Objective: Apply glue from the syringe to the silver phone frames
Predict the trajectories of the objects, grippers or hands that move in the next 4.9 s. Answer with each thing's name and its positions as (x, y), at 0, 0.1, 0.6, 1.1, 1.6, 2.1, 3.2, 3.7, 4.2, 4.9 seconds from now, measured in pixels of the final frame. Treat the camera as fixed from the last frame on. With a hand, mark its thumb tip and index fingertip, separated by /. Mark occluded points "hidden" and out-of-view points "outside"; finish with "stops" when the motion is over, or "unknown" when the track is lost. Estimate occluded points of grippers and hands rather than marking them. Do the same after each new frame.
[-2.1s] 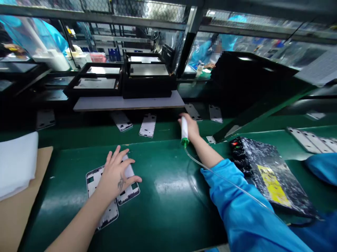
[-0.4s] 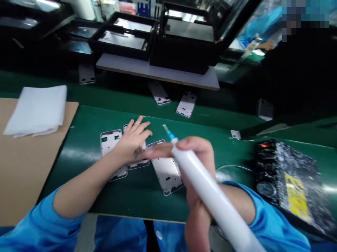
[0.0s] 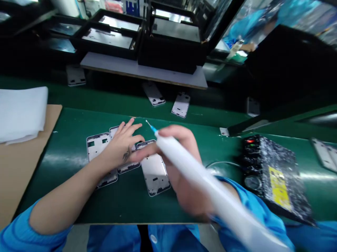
white glue syringe with blue tip: (211, 189) (206, 159) (196, 147) (190, 154) (186, 149) (184, 151) (186, 150) (188, 148) stops
left hand: (146, 150)/(144, 143) (147, 153)/(145, 143) (148, 161)/(144, 148) (148, 160)/(144, 148) (147, 156)/(145, 146) stops
right hand: (189, 184)/(162, 135) (189, 142)/(166, 120) (161, 145)/(160, 145) (156, 152)/(160, 148) (152, 147)/(157, 146) (151, 148)/(155, 145) (152, 149)/(157, 147) (153, 148)/(158, 147) stops

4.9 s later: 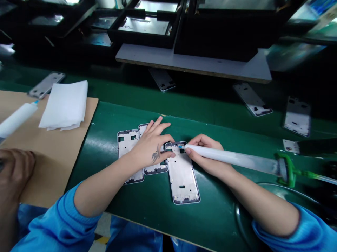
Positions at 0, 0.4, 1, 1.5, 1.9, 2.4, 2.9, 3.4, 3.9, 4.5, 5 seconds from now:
white glue syringe with blue tip: (234, 158) (233, 159) (230, 161) (237, 158) (219, 156) (265, 100) (273, 98) (239, 168) (217, 187) (233, 161) (223, 194)
silver phone frame: (182, 174) (182, 174) (182, 174) (182, 174) (200, 152) hidden hidden hidden hidden hidden hidden
silver phone frame: hidden hidden hidden hidden hidden hidden (286, 87) (225, 138) (180, 170) (184, 175) (184, 175)
left hand: (176, 156)/(173, 145) (175, 156)/(173, 145) (176, 156)/(173, 145) (176, 156)/(173, 144) (174, 153)/(168, 133) (170, 151)/(164, 136) (170, 149)/(164, 134) (172, 151)/(169, 128) (178, 164)/(165, 157) (177, 155)/(173, 139) (182, 148)/(182, 145)
right hand: (184, 149)/(190, 148) (184, 148)/(190, 147) (181, 149)/(187, 146) (184, 146)/(190, 146) (197, 134)/(199, 121) (267, 86)/(269, 80) (286, 92)/(302, 91) (232, 145)/(245, 125) (186, 170)/(181, 148) (199, 151)/(191, 143) (191, 170)/(193, 155)

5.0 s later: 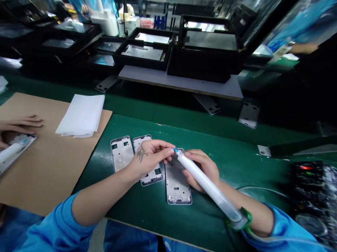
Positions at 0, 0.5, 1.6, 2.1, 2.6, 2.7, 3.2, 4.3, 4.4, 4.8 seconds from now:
white glue syringe with blue tip: (209, 188) (203, 192) (222, 162) (220, 164) (225, 169) (225, 168) (225, 158) (222, 153) stops
left hand: (176, 151)/(176, 149) (179, 155)/(176, 155) (173, 162)/(168, 152) (176, 154)/(172, 155) (177, 153)/(174, 156) (177, 152)/(174, 156) (179, 162)/(171, 148) (177, 165)/(170, 152) stops
right hand: (184, 170)/(185, 156) (185, 171)/(183, 166) (183, 155)/(186, 153) (183, 163)/(183, 152) (185, 162)/(187, 154) (185, 162)/(187, 154) (186, 157)/(187, 153) (182, 151)/(183, 151) stops

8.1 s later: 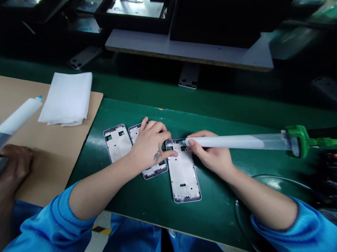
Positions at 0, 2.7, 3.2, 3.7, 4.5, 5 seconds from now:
white glue syringe with blue tip: (240, 141) (305, 231) outside hidden outside outside
silver phone frame: hidden (281, 65) (233, 123) (196, 168) (188, 177) (168, 146)
silver phone frame: (148, 151) (148, 151) (148, 151) (148, 151) (148, 151) (142, 153)
left hand: (181, 156)/(169, 143) (269, 85)/(238, 68) unknown
right hand: (187, 141)/(189, 141) outside outside outside outside outside

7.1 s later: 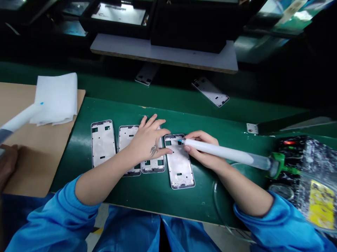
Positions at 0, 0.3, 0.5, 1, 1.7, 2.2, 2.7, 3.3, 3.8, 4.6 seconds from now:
white glue syringe with blue tip: (229, 153) (226, 148) (227, 148) (224, 147) (226, 147) (227, 146) (228, 146) (230, 146) (229, 146) (224, 145)

